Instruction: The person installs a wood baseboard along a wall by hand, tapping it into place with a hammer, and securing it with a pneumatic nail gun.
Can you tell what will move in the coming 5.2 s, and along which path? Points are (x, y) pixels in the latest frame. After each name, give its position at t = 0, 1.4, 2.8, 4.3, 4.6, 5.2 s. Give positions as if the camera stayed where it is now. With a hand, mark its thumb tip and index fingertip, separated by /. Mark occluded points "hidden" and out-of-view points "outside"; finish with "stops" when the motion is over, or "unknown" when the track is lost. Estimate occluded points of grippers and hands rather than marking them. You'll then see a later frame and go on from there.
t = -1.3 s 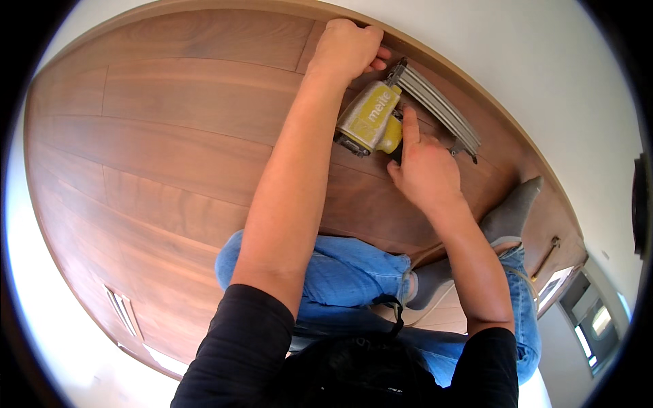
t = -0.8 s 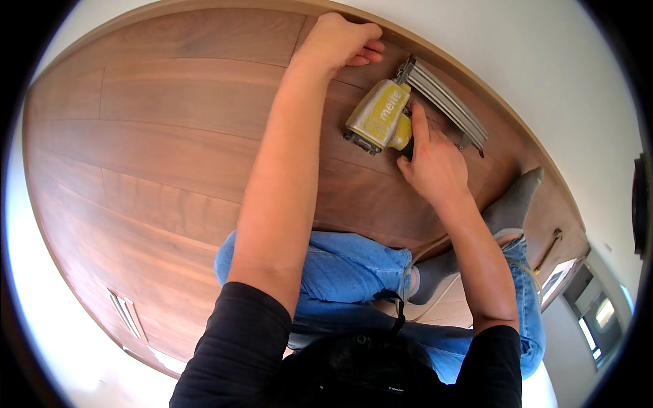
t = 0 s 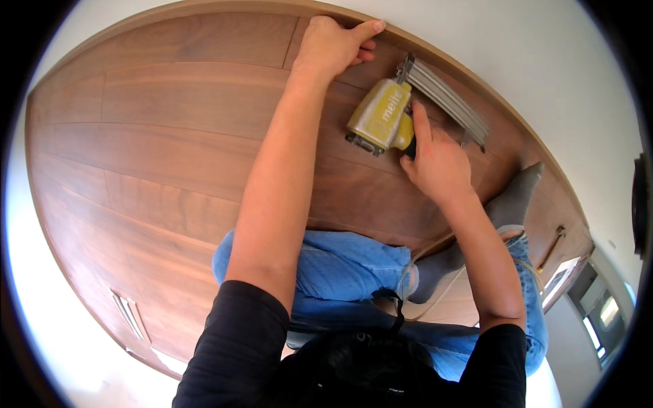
yellow pneumatic nail gun: (402, 116) (458, 171) (410, 143) (402, 160) stops
claw hammer with wooden handle: (552, 248) (552, 248) (558, 259) (375, 92) (406, 132) (396, 108)
left hand: (381, 27)/(367, 38) (343, 74)/(323, 77) (386, 134)/(341, 108) (343, 25)/(326, 42) (353, 34)/(335, 45) (368, 42)/(333, 43)
right hand: (408, 160)/(416, 104) (440, 192)/(454, 172) (531, 274)/(534, 273) (411, 132)/(420, 97) (427, 170)/(439, 139) (426, 140)/(438, 114)

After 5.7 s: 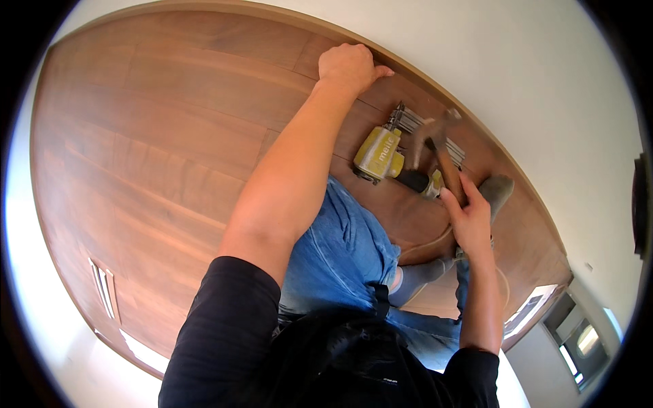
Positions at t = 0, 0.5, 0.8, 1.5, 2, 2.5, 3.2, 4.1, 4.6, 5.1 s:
yellow pneumatic nail gun: (398, 159) (398, 159) (398, 159) (398, 159) (413, 162) (467, 187) (478, 186) (485, 175) (474, 200) (476, 197)
claw hammer with wooden handle: (442, 153) (513, 234) (507, 230) (494, 228) stops
left hand: (391, 73)/(358, 67) (388, 66)/(353, 64) (382, 62)/(349, 60) (380, 59)/(347, 59) (378, 68)/(355, 64) (440, 113)/(429, 118) (459, 111)/(453, 120) (463, 113)/(453, 123) (463, 111)/(458, 121) (406, 92)/(388, 92)
right hand: (444, 191)/(456, 174) (507, 250)/(514, 246) (500, 242)/(506, 240) (435, 209)/(424, 197) (435, 165)/(430, 168) (457, 191)/(466, 187) (451, 186)/(469, 175) (458, 170)/(476, 163) (452, 197)/(470, 187) (457, 193)/(474, 186)

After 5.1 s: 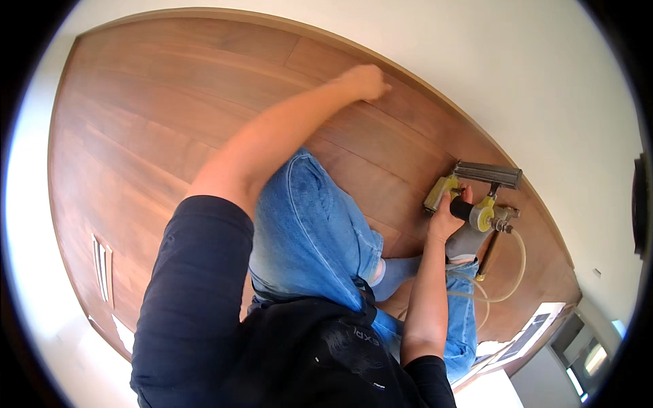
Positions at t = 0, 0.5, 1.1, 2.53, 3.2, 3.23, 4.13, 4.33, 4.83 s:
yellow pneumatic nail gun: (467, 196) (466, 194) (468, 194) (461, 196) (401, 185) (401, 184) (401, 193) stops
claw hammer with wooden handle: (492, 243) (492, 243) (492, 243) (492, 243) (492, 243) (492, 243) (501, 246) (501, 236) (535, 183)
left hand: (390, 87)/(373, 89) (353, 52)/(323, 58) (358, 50)/(336, 61) (370, 49)/(358, 62) (351, 48)/(329, 59) (351, 48)/(328, 59) (364, 51)/(335, 54) stops
right hand: (447, 193)/(466, 186) (446, 192)/(463, 185) (446, 192)/(462, 185) (443, 193)/(460, 187) (396, 189)/(395, 178) (394, 188)/(393, 178) (506, 237)/(512, 236) (495, 237)/(501, 237) (547, 171)/(533, 184)

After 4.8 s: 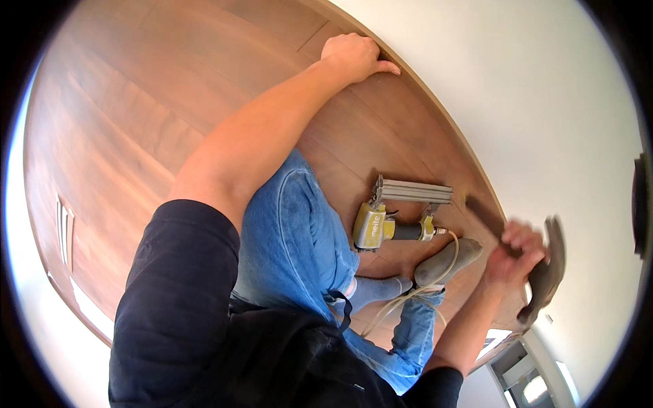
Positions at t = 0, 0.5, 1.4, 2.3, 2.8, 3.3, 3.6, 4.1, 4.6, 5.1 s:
yellow pneumatic nail gun: (393, 219) (393, 219) (393, 212) outside outside (409, 400) (479, 372) (504, 371) (494, 379) (507, 354)
claw hammer with wooden handle: (520, 250) (493, 116) (423, 237) outside outside outside (472, 394) (505, 390) (485, 398) (500, 372)
left hand: (400, 73)/(363, 67) (400, 75)/(364, 68) (403, 72)/(375, 64) (346, 17)/(336, 31) (385, 2)/outside (325, 124)/(311, 92) (332, 141)/(296, 123) (281, 177)/(256, 168) (254, 163)/(239, 157) (395, 242)/(388, 227)
right hand: (534, 246)/(518, 250) (485, 96)/(483, 103) (412, 240)/(411, 228) outside outside outside/(408, 405) (472, 387)/(474, 385) (501, 384)/(508, 373) (483, 397)/(493, 387) (498, 367)/(504, 361)

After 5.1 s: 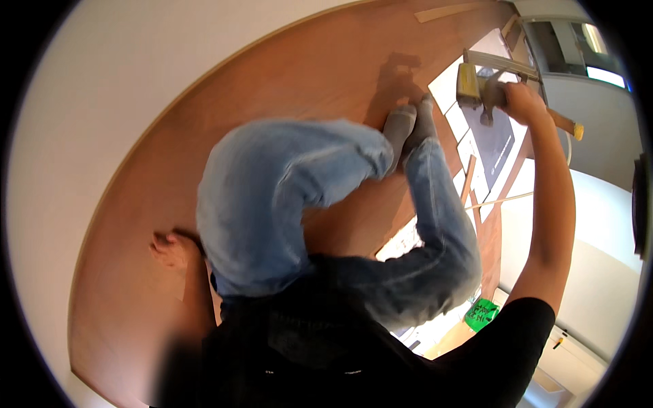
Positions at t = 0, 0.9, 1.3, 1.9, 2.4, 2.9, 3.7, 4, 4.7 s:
yellow pneumatic nail gun: (480, 80) (534, 63) (491, 71) (468, 73) (479, 66) (479, 66) (479, 66) (479, 66) (473, 70)
claw hammer with wooden handle: (520, 107) (561, 79) (522, 86) (494, 81) (511, 21) outside (494, 60) (486, 84) (486, 78)
left hand: (166, 233)/(153, 236) (166, 254)/(157, 264) (272, 7)/(273, 7) outside/(377, 1) (382, 3)/(379, 5) (386, 6)/(382, 7) outside/(377, 1) stops
right hand: (506, 107)/(501, 91) (544, 80)/(544, 73) (498, 89)/(497, 84) (475, 92)/(476, 85) (499, 35)/(501, 33) outside (481, 82)/(486, 85) (473, 107)/(478, 107) (476, 75)/(470, 77)

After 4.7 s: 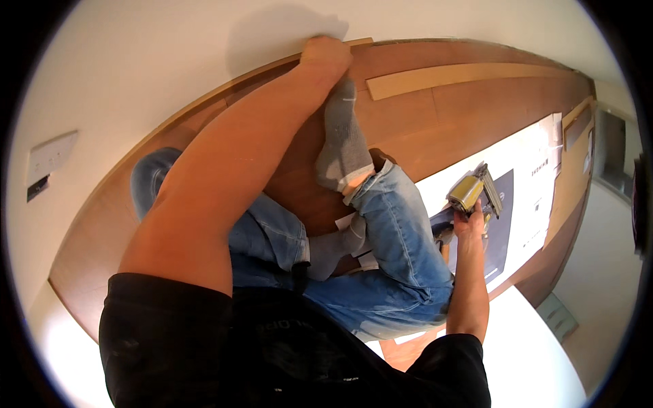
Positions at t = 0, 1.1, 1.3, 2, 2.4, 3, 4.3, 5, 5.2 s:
yellow pneumatic nail gun: (473, 194) (503, 201) (506, 203) (531, 267) (412, 97) (403, 82) (420, 100) (336, 231) (304, 202)
left hand: (333, 60)/(333, 58) (342, 57)/(340, 55) (324, 54)/(321, 52) (332, 54)/(327, 56) (344, 70)/(341, 64) (344, 63)/(343, 63) (360, 68)/(356, 62) (335, 95)/(335, 86) (233, 144)/(223, 132)
right hand: (480, 198)/(471, 195) (487, 193)/(499, 189) (487, 200)/(501, 192) (514, 267)/(532, 255) (390, 112)/(395, 93) (383, 98)/(390, 79) (403, 107)/(418, 88) (321, 231)/(340, 209) (294, 205)/(301, 181)

